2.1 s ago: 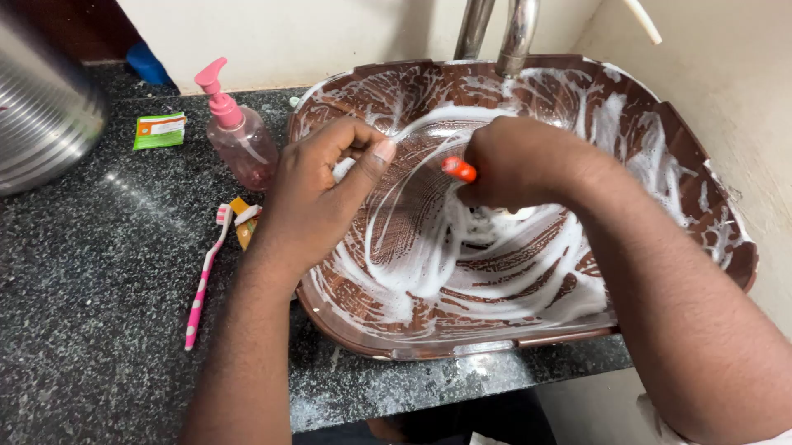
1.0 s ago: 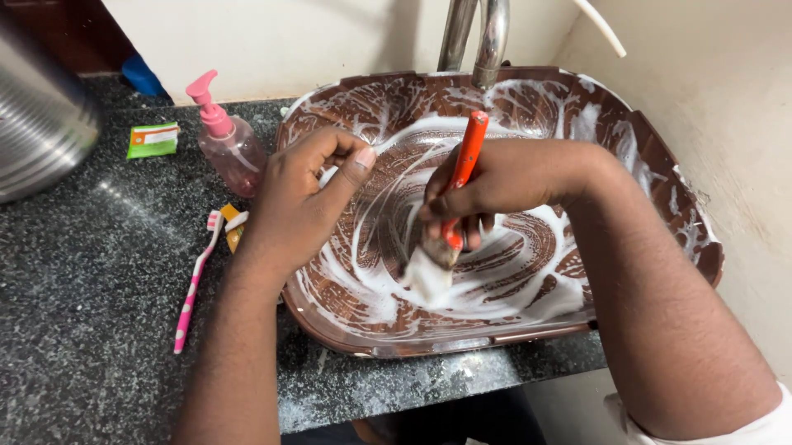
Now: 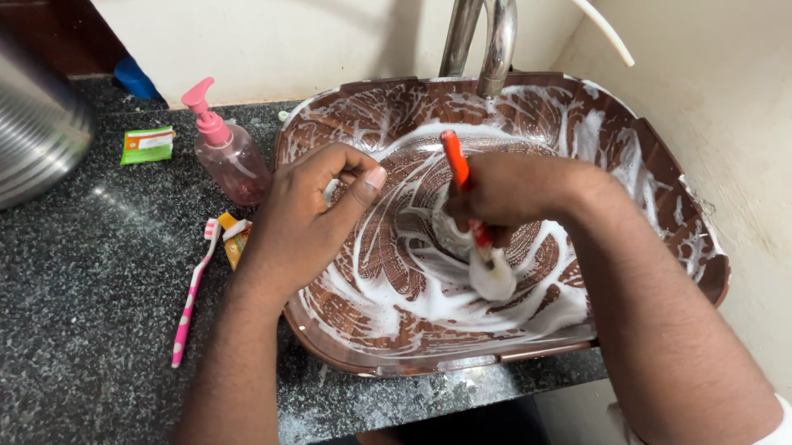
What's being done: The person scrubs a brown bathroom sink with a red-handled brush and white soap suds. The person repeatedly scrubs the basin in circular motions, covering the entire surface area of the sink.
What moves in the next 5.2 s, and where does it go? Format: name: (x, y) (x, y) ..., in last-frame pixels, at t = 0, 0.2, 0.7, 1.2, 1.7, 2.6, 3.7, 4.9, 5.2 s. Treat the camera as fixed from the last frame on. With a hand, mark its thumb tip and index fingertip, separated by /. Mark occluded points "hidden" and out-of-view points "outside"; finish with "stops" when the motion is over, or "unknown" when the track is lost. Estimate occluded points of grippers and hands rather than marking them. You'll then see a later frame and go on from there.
red-handled brush: (475, 220) (500, 166) (509, 175) (430, 194) (441, 223) (404, 163) (422, 156) (456, 161) (497, 138)
left hand: (381, 177)/(373, 181) (385, 178)/(375, 177) (387, 182)/(374, 187) (381, 177)/(371, 179) (377, 174)/(368, 178) (338, 151)/(331, 121) (355, 153)/(350, 138) (370, 161)/(361, 145) (375, 166)/(359, 146)
right hand: (443, 208)/(463, 227) (478, 166)/(500, 185) (505, 176)/(512, 181) (437, 203)/(425, 205) (429, 237)/(424, 236) (399, 176)/(390, 162) (424, 188)/(431, 168) (466, 179)/(451, 168) (507, 177)/(506, 150)

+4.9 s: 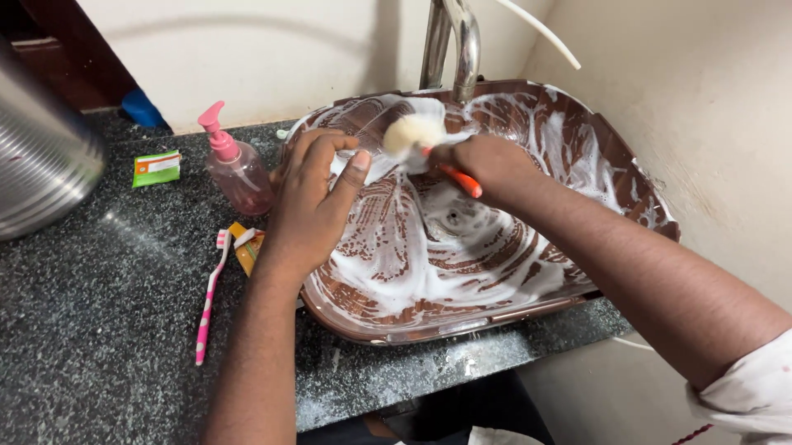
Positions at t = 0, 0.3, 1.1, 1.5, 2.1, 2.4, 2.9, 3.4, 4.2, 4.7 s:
red-handled brush: (438, 159) (472, 138) (549, 143) (645, 142) (600, 205) (552, 214) (420, 250) (383, 224) (367, 166) (361, 167)
left hand: (364, 157)/(355, 147) (369, 161)/(353, 148) (372, 158)/(359, 152) (370, 159)/(359, 150) (370, 159)/(359, 154) (373, 159)/(361, 155) (278, 146)/(340, 138) (257, 147)/(334, 131) (261, 150)/(330, 131) (259, 154)/(329, 130)
right hand: (448, 174)/(434, 166) (484, 171)/(481, 148) (530, 155)/(530, 166) (633, 147)/(621, 153) (577, 204)/(576, 213) (533, 215)/(522, 224) (404, 271)/(391, 282) (368, 244)/(358, 255) (345, 169)/(338, 175) (346, 182)/(336, 172)

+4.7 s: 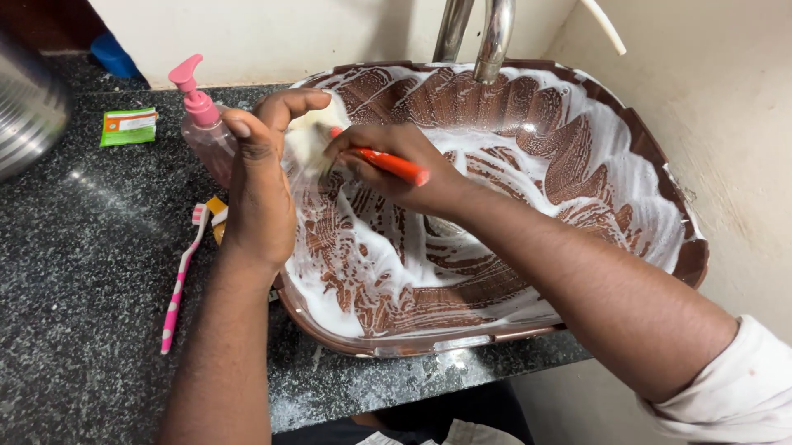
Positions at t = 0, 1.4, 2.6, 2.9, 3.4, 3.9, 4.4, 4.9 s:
red-handled brush: (359, 148) (461, 141) (442, 166) (470, 162) (443, 156) (492, 146) (444, 150) (472, 149)
left hand: (223, 130)/(322, 102) (257, 126)/(337, 110) (269, 125)/(335, 120) (270, 122)/(337, 118) (285, 124)/(339, 120) (377, 168)/(363, 154) stops
right hand: (339, 164)/(329, 151) (445, 154)/(475, 160) (426, 175)/(432, 189) (459, 160)/(472, 174) (424, 156)/(438, 166) (473, 144)/(500, 169) (413, 163)/(429, 173) (449, 153)/(478, 160)

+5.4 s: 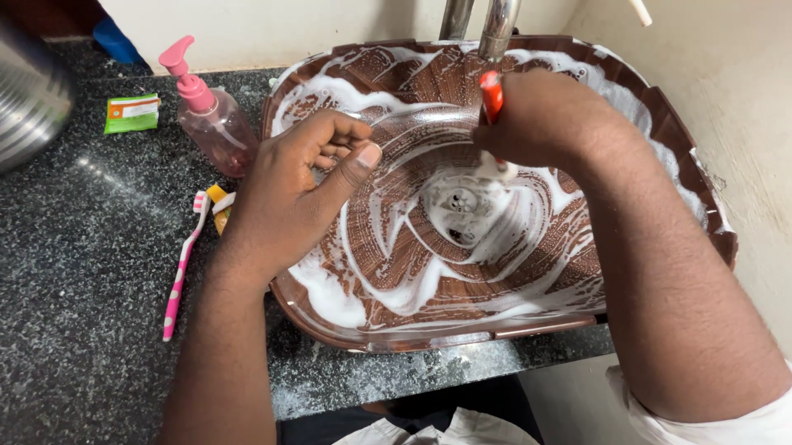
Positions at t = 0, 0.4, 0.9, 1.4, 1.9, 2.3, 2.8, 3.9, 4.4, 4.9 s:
red-handled brush: (495, 127) (439, 148) (469, 171) (495, 144) (485, 134) (453, 167) (476, 165) (472, 127) (447, 179) (484, 167)
right hand: (478, 135)/(498, 149) (412, 158)/(411, 156) (437, 189)/(447, 192) (476, 155)/(488, 173) (459, 129)/(476, 147) (420, 173)/(443, 193) (449, 174)/(471, 196) (451, 116)/(466, 134) (412, 173)/(442, 202) (457, 172)/(477, 189)

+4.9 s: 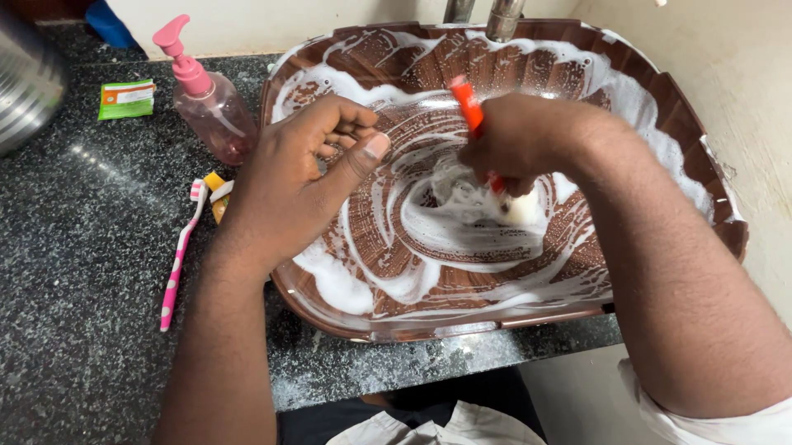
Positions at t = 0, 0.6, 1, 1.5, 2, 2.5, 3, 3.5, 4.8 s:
red-handled brush: (489, 155) (483, 140) (452, 130) (452, 140) (463, 123) (468, 131) (467, 216) (395, 154) (569, 102)
left hand: (386, 144)/(373, 131) (387, 148)/(375, 131) (390, 160)/(372, 143) (396, 174)/(377, 159) (388, 160)/(368, 130) (352, 122)/(353, 97) (348, 123)/(355, 108) (280, 134)/(360, 91) (313, 131)/(372, 99)
right hand: (461, 160)/(481, 178) (469, 143)/(484, 166) (426, 117)/(444, 145) (428, 134)/(432, 155) (441, 125)/(458, 130) (458, 138)/(447, 134) (444, 226)/(446, 238) (366, 171)/(365, 158) (542, 106)/(547, 110)

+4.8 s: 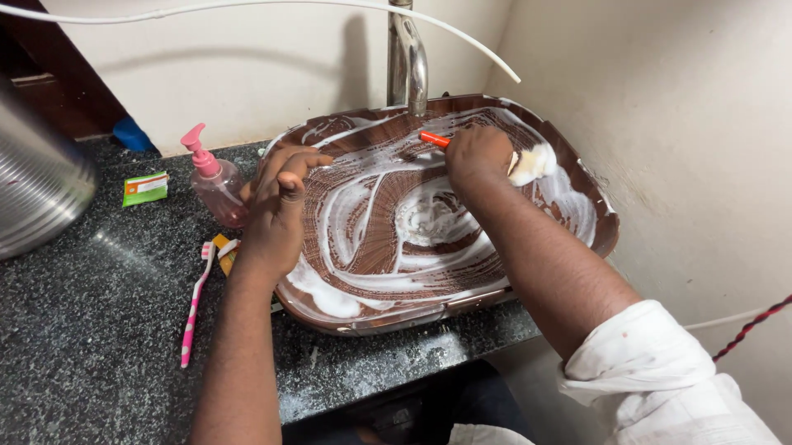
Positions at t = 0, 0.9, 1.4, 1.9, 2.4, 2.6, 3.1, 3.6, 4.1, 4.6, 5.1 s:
red-handled brush: (483, 151) (564, 138) (606, 184) (586, 220) (487, 245) (439, 248) (352, 247) (322, 239) (333, 239) (330, 208) (319, 191)
left hand: (284, 177)/(327, 162) (283, 180)/(332, 171) (282, 178)/(329, 170) (275, 177)/(325, 172) (276, 175)/(324, 170) (276, 176)/(324, 173) (216, 178)/(306, 160) (211, 173)/(303, 159) (198, 175)/(300, 160) (198, 177)/(301, 163) (201, 181)/(295, 153)
right hand: (464, 156)/(469, 159) (539, 98)/(556, 148) (591, 144)/(608, 199) (548, 194)/(596, 250) (454, 221)/(477, 255) (401, 228)/(436, 262) (317, 242)/(350, 263) (287, 246)/(306, 260) (317, 252)/(318, 256) (303, 216)/(309, 227) (304, 202)/(309, 199)

